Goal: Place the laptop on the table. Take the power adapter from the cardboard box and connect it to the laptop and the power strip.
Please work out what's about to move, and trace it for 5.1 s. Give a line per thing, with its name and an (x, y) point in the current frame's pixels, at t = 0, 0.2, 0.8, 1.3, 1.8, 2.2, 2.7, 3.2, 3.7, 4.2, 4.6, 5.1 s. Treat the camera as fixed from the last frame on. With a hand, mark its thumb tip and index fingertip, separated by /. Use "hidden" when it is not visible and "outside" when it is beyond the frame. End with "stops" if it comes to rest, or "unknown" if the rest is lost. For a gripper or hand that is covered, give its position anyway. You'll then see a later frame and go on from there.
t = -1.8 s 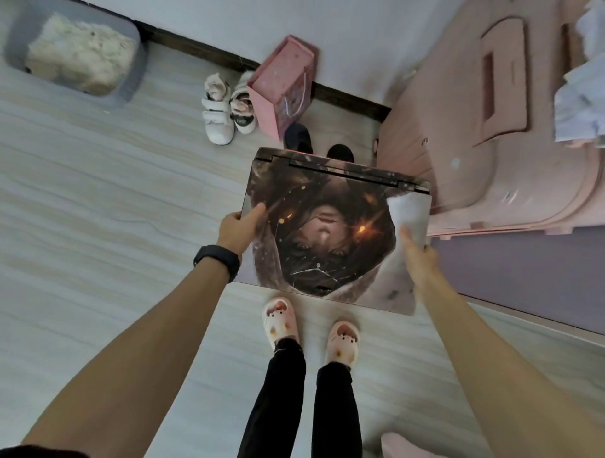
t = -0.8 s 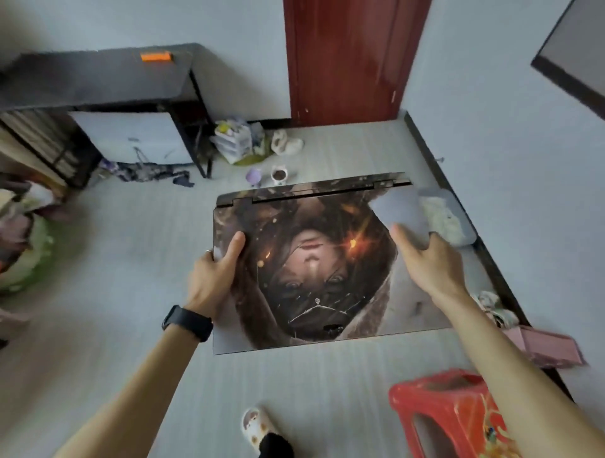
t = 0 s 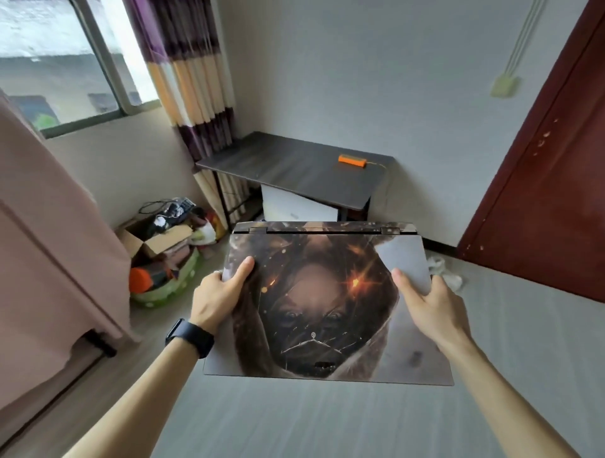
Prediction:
closed laptop with portrait skin: (326, 298) (313, 242) (267, 161) (260, 145) (267, 142) (277, 149) (283, 152) stops
left hand: (253, 257)/(245, 283) (248, 214)/(244, 240) (229, 145)/(227, 164) (234, 132)/(230, 147) (251, 131)/(244, 146) (265, 146)/(258, 153) (271, 146)/(264, 153) (270, 149)/(265, 154) (269, 149)/(265, 154) (267, 154)/(266, 150) (254, 158)/(256, 156) (212, 157)/(209, 158)
right hand: (396, 270)/(414, 288) (365, 212)/(381, 230) (299, 145)/(311, 159) (284, 134)/(293, 147) (286, 134)/(293, 146) (295, 143)/(300, 153) (300, 149)/(306, 160) (303, 154)/(308, 164) (302, 156)/(306, 165) (298, 159)/(308, 158) (276, 159)/(279, 160) (225, 145)/(224, 148)

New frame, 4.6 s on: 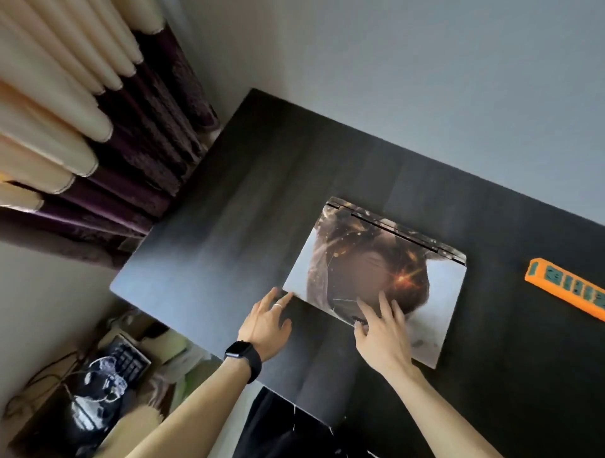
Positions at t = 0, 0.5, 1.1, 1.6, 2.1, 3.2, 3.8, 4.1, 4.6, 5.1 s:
black power adapter with cables: hidden hidden (23, 405) (23, 405) (71, 440) outside outside outside outside outside
left hand: (287, 317)/(290, 288) (149, 381)/(142, 360) outside outside (81, 446)/(81, 435) outside outside outside outside outside
right hand: (357, 323)/(359, 301) (186, 353)/(184, 339) outside outside/(55, 457) (54, 434)/(71, 436) outside outside outside outside outside

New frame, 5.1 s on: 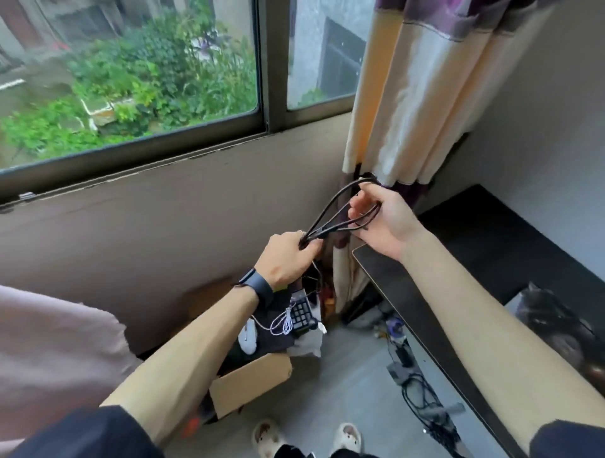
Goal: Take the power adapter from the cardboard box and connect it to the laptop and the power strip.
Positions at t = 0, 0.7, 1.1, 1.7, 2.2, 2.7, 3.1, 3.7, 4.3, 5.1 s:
black power adapter with cables: (288, 283) (583, 306) outside outside outside outside outside outside outside outside
left hand: (319, 237)/(301, 256) outside outside outside outside outside outside outside (595, 307)/(595, 310) (587, 309)/(571, 305)
right hand: (359, 186)/(365, 197) outside outside outside outside outside outside outside outside outside

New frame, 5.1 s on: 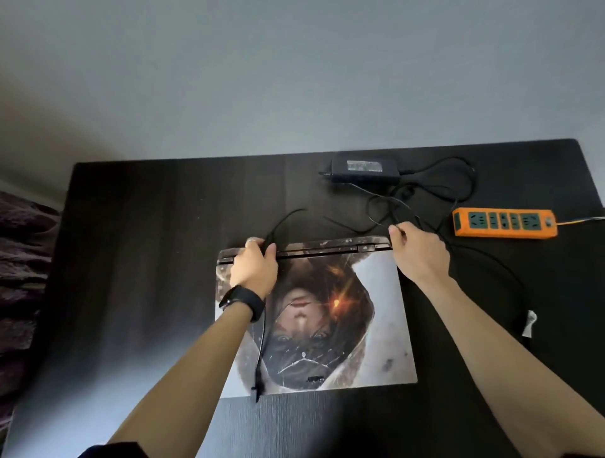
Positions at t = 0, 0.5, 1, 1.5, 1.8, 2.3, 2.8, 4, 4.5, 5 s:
closed laptop with portrait skin: (312, 316) (312, 316) (312, 316) (312, 316) (312, 316) (312, 316) (312, 316) (312, 316) (312, 316) (309, 335)
left hand: (271, 243)/(263, 246) (303, 185)/(305, 190) (358, 252)/(336, 241) (361, 279)/(339, 244) (361, 280)/(336, 244) (354, 277)/(322, 253) (350, 276)/(324, 255) (351, 280)/(325, 259) (353, 284)/(325, 262) (356, 297)/(323, 264)
right hand: (396, 227)/(399, 233) (371, 262)/(372, 257) (396, 244)/(398, 244) (385, 248)/(387, 237) (394, 271)/(377, 263) (387, 276)/(401, 263) (354, 235)/(348, 236) (351, 245)/(344, 246) (358, 238)/(348, 235) (353, 242)/(345, 238)

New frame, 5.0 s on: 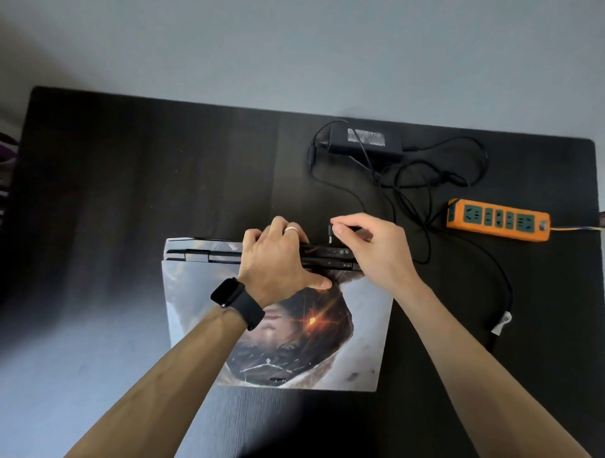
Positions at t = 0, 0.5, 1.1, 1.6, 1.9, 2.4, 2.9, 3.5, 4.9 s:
closed laptop with portrait skin: (279, 316) (274, 325) (282, 314) (285, 296) stops
black power adapter with cables: (365, 143) (364, 143) (364, 142) (364, 143) (364, 143) (363, 144) (364, 145) (364, 145) (447, 184)
left hand: (333, 282)/(304, 243) (331, 290)/(300, 247) (332, 271)/(306, 239) (302, 275)/(272, 243) (299, 278)/(269, 243) (300, 278)/(270, 243) (322, 353)/(318, 291) (317, 332)/(317, 271) (467, 291)/(497, 270)
right hand: (339, 225)/(331, 219) (316, 234)/(312, 227) (332, 252)/(319, 226) (324, 244)/(320, 227) (334, 254)/(324, 231) (324, 262)/(317, 233) (337, 279)/(379, 249) (343, 270)/(375, 257) (486, 367)/(504, 389)

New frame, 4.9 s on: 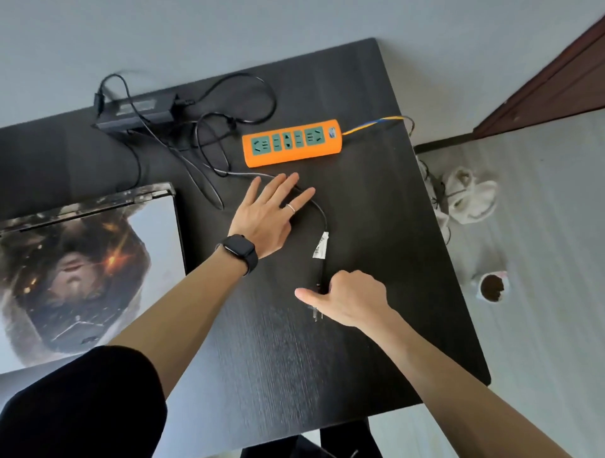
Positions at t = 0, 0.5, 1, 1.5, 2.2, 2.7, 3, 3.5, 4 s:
left hand: (282, 220)/(302, 189) (221, 126)/(222, 120) (189, 85)/(200, 68) (182, 90)/(195, 66) (177, 92)/(191, 68) (181, 97)/(192, 72) (181, 96)/(185, 65) (195, 184)/(178, 125) (205, 128)/(194, 114)
right hand: (300, 287)/(336, 303) (309, 180)/(312, 201) (276, 122)/(284, 142) (270, 114)/(279, 133) (268, 120)/(279, 133) (257, 133)/(270, 141) (248, 134)/(263, 137) (250, 140)/(265, 144) (252, 139)/(263, 145)

